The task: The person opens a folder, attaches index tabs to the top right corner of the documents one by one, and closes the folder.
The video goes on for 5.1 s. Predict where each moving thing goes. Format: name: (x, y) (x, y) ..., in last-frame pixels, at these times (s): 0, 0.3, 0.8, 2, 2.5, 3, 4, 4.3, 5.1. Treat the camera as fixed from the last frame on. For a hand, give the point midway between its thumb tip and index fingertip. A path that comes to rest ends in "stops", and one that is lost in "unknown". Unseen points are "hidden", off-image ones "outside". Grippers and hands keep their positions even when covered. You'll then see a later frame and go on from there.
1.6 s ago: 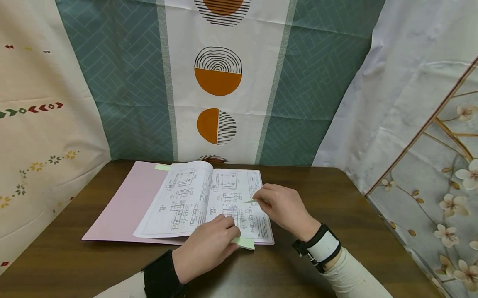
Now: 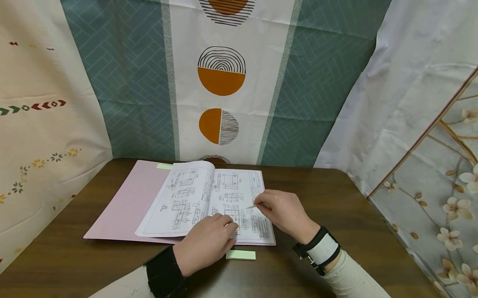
green index tab: (252, 207) (251, 207) (253, 201) (257, 172) (255, 173) (256, 171) (258, 173) stops
left hand: (232, 237) (228, 233) (223, 236) (226, 234) (227, 233) (227, 232) (228, 232) (229, 225) (257, 188)
right hand: (254, 208) (255, 208) (258, 202) (260, 171) (259, 172) (261, 173) (261, 176) stops

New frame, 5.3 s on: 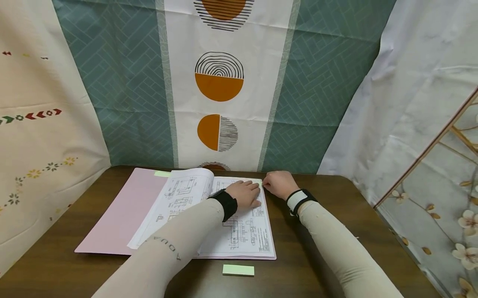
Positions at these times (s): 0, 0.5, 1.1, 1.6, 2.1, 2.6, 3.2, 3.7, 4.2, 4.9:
left hand: (258, 197) (255, 191) (258, 195) (255, 191) (249, 200) (236, 226) (233, 250) (231, 252) stops
right hand: (262, 186) (262, 186) (262, 185) (262, 186) (261, 190) (261, 215) (264, 240) (262, 246) (261, 253) (262, 251)

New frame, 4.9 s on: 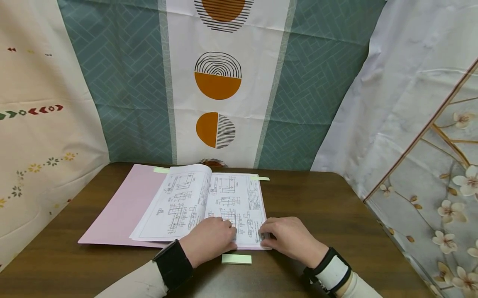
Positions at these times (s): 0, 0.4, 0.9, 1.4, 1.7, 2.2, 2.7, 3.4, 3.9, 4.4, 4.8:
green index tab: (260, 178) (260, 178) (260, 178) (260, 178) (260, 178) (223, 146) (200, 153) (168, 164) (168, 168) (163, 171) hidden
technical drawing page: (234, 205) (234, 205) (234, 203) (234, 201) (232, 199) (218, 183) (197, 185) (187, 192) (183, 190) (178, 196) (174, 199)
left hand: (230, 244) (232, 240) (231, 233) (229, 230) (223, 222) (200, 217) (182, 220) (180, 223) (187, 217) (200, 218) (209, 221)
right hand: (259, 242) (260, 234) (265, 223) (256, 236) stops

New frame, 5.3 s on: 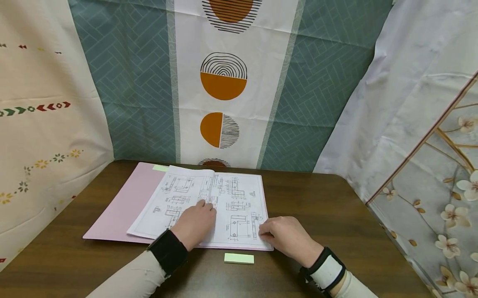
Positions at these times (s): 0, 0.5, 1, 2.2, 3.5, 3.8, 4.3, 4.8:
pad of green index tabs: (239, 258) (239, 258) (239, 258) (239, 258) (241, 260) (244, 251) (239, 223) (238, 219)
left hand: (206, 219) (206, 218) (222, 224) (231, 265) (230, 264) (235, 254) (229, 228) (231, 224)
right hand: (259, 238) (259, 238) (260, 238) (260, 238) (260, 239) (259, 238) (255, 228) (240, 223)

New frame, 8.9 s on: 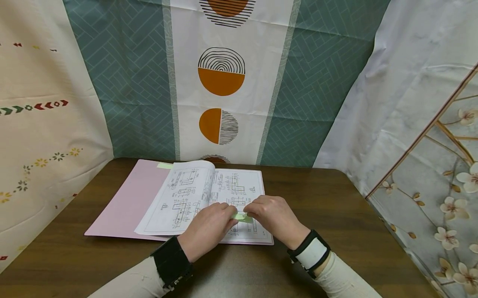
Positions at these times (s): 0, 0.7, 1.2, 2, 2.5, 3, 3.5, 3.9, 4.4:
green index tab: hidden hidden hidden hidden (241, 216) (239, 212) (238, 211) (237, 210) (239, 207)
right hand: (244, 215) (245, 214) (242, 215) (240, 213) (241, 213) (239, 212) (239, 212) (241, 211) (241, 205)

